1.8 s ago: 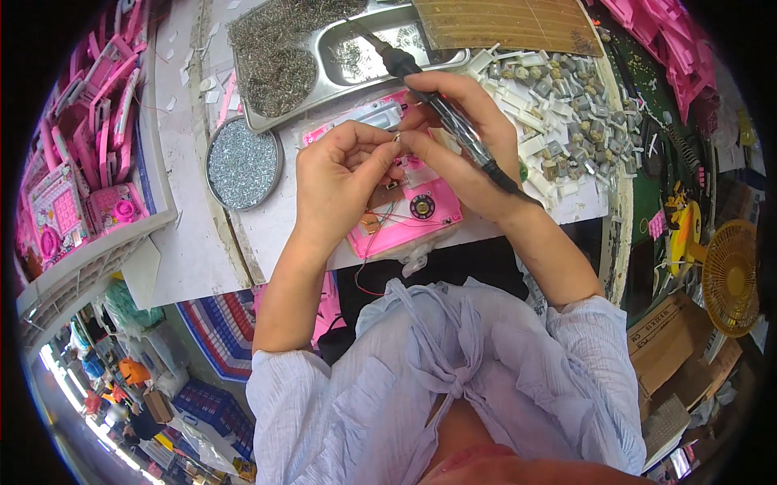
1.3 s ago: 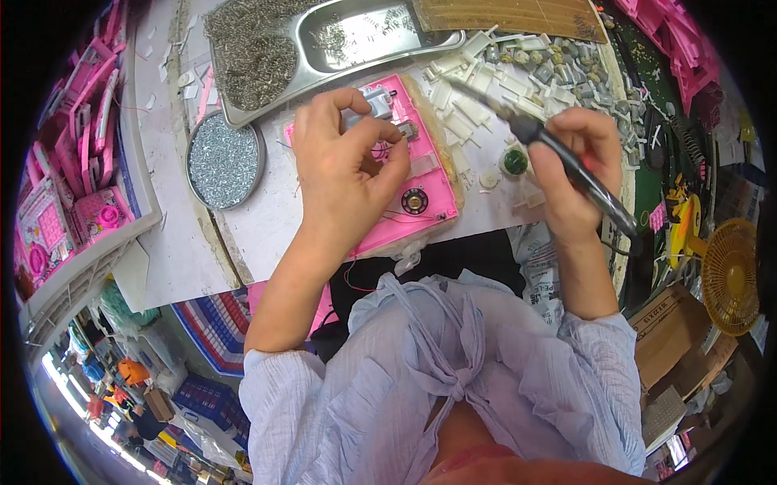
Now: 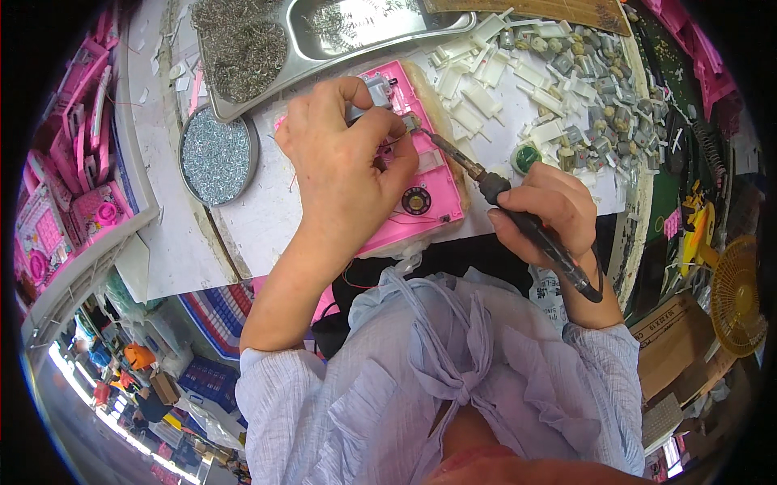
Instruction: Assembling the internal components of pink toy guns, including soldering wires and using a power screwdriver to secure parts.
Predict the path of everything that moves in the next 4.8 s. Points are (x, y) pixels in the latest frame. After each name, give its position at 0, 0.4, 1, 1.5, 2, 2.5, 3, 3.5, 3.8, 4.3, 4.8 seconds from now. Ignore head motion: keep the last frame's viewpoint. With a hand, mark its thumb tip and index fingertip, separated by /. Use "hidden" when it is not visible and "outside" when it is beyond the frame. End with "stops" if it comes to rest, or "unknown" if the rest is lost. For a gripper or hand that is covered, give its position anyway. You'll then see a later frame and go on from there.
black soldering iron: (517, 211) (517, 209) (521, 213) (533, 215) (536, 218) (533, 215) (511, 199) (502, 199) (527, 205) (535, 209) (541, 210)
left hand: (397, 144)/(393, 129) (396, 143)/(393, 130) (398, 142)/(392, 129) (399, 143)/(391, 135) (397, 146)/(391, 137) (396, 143)/(392, 137) (396, 133)/(393, 127) stops
right hand: (489, 206)/(503, 194) (489, 204)/(503, 191) (492, 204)/(508, 193) (504, 206)/(522, 195) (508, 212)/(523, 204) (503, 210)/(516, 199) (482, 196)/(494, 185) (476, 195)/(484, 187) (496, 197)/(511, 190) (505, 201)/(524, 190) (512, 201)/(532, 188)

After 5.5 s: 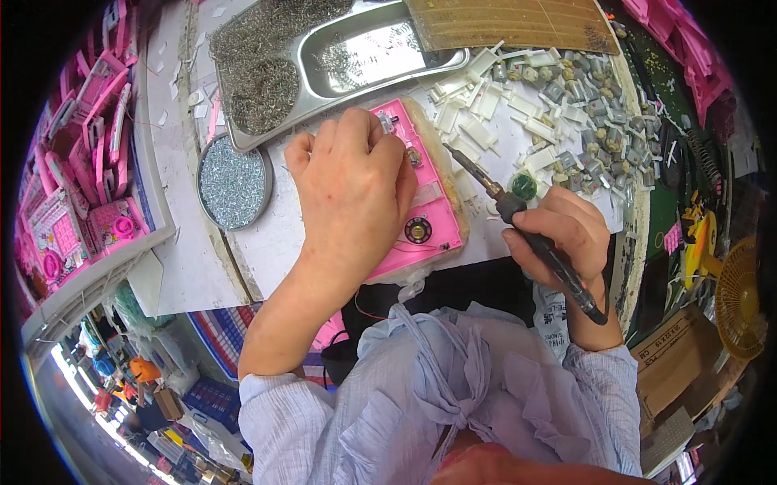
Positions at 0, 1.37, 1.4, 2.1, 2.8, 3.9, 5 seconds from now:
black soldering iron: (532, 233) (491, 196) (480, 186) (395, 170) (463, 218) (458, 220) (465, 211)
thin yellow and blue wires: hidden (364, 170) (365, 168) (368, 162) (380, 170) hidden (378, 170)
left hand: (399, 163)/(393, 157) (332, 183)/(324, 173) (340, 179)/(332, 170) (354, 171)/(342, 169) (358, 169)/(345, 174) stops
right hand: (504, 225)/(521, 214) (452, 211)/(466, 169) (441, 205)/(451, 159) (386, 185)/(361, 155) (443, 215)/(441, 197) (442, 212)/(429, 206) (449, 206)/(434, 194)

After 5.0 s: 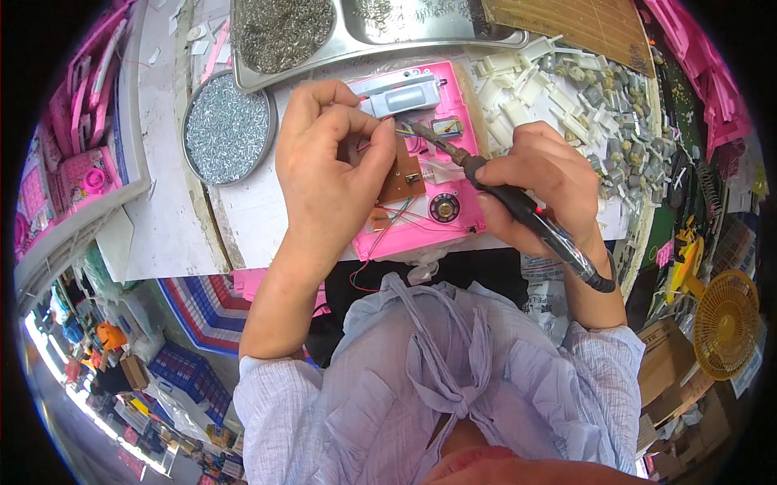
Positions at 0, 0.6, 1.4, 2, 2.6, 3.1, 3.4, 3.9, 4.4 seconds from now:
black soldering iron: (507, 196) (503, 191) (542, 218) (548, 217) (492, 133) (481, 146) (575, 252) (552, 240) (550, 235)
left hand: (387, 128)/(370, 132) (387, 129)/(368, 131) (382, 126)/(366, 130) (372, 133)/(363, 127) (425, 157)/(420, 153) (428, 159)/(425, 151) (427, 191)/(430, 180) stops
right hand: (485, 187)/(484, 172) (481, 185)/(479, 168) (516, 212)/(529, 194) (521, 207)/(538, 192) (464, 154)/(474, 97) (465, 162)/(471, 115) (551, 247)/(566, 224) (526, 240)/(525, 216) (521, 235)/(519, 209)

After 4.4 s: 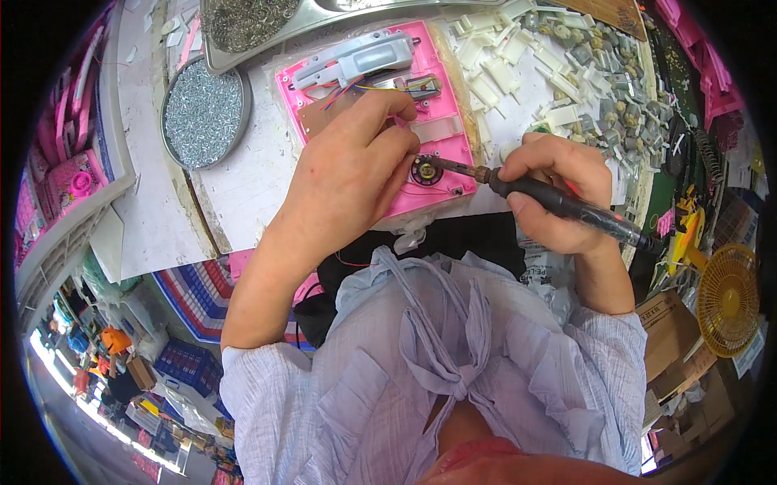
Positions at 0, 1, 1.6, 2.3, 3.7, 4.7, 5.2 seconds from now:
black soldering iron: (543, 195) (566, 203) (551, 198) (581, 207) (575, 204) (593, 209) (601, 215)
right hand: (512, 196)/(507, 168) (520, 200)/(518, 173) (510, 193)/(504, 167) (528, 204)/(527, 180) (527, 209)/(524, 180) (536, 207)/(541, 180) (545, 218)/(546, 185)

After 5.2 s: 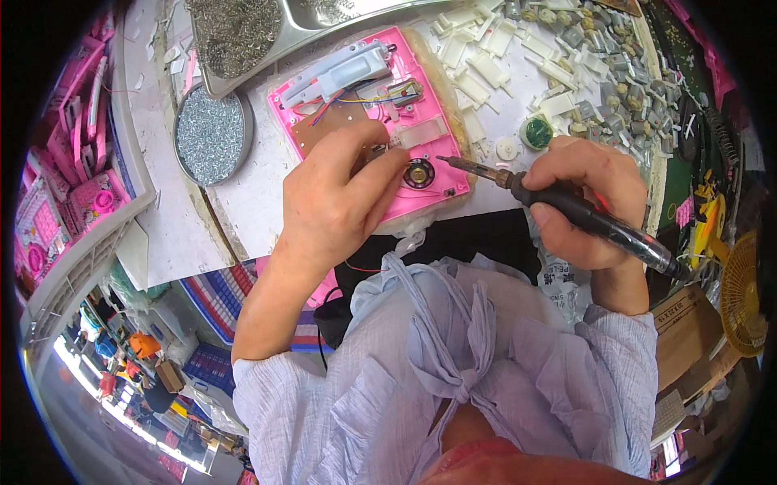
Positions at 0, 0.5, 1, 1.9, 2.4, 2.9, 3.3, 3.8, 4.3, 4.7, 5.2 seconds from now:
black soldering iron: (566, 205) (591, 205) (698, 235) (728, 157) stops
pink plastic back cover: hidden hidden hidden hidden hidden hidden hidden hidden hidden (358, 37) (368, 133)
left hand: (395, 173)/(395, 157) (417, 188)/(426, 168) (385, 182)/(385, 154) (377, 181)/(380, 158) (372, 127)/(382, 94) (381, 122)/(393, 90) (383, 104)/(381, 94) (388, 90)/(397, 57) (384, 63)/(386, 29) (327, 104)/(329, 55) (344, 154)/(292, 100)
right hand: (540, 214)/(537, 178) (563, 207)/(570, 168) (697, 221)/(705, 198) (694, 189)/(692, 161) (417, 89)/(438, 79) (430, 81)/(446, 73) (426, 89)/(448, 79) unknown

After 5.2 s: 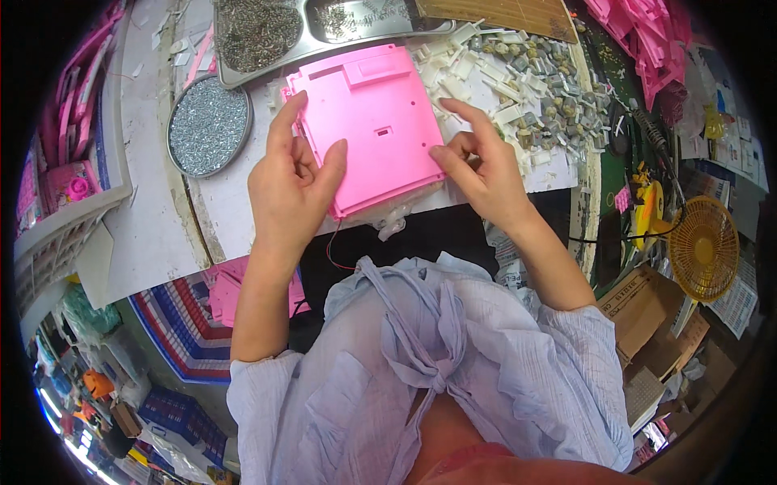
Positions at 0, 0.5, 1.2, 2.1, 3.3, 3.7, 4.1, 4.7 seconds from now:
left hand: (338, 150)/(299, 99) (338, 165)/(296, 129) (210, 146)/(203, 144) (305, 104)/(292, 110) (329, 143)/(322, 139) (409, 155)/(402, 150) (402, 165)/(405, 155) (398, 180)/(411, 154)
right hand: (435, 154)/(440, 114) (422, 158)/(401, 124) (258, 96)/(245, 89) (392, 45)/(390, 38) (408, 124)/(401, 106) (429, 127)/(422, 93) (425, 132)/(409, 111) (457, 97)/(445, 79)

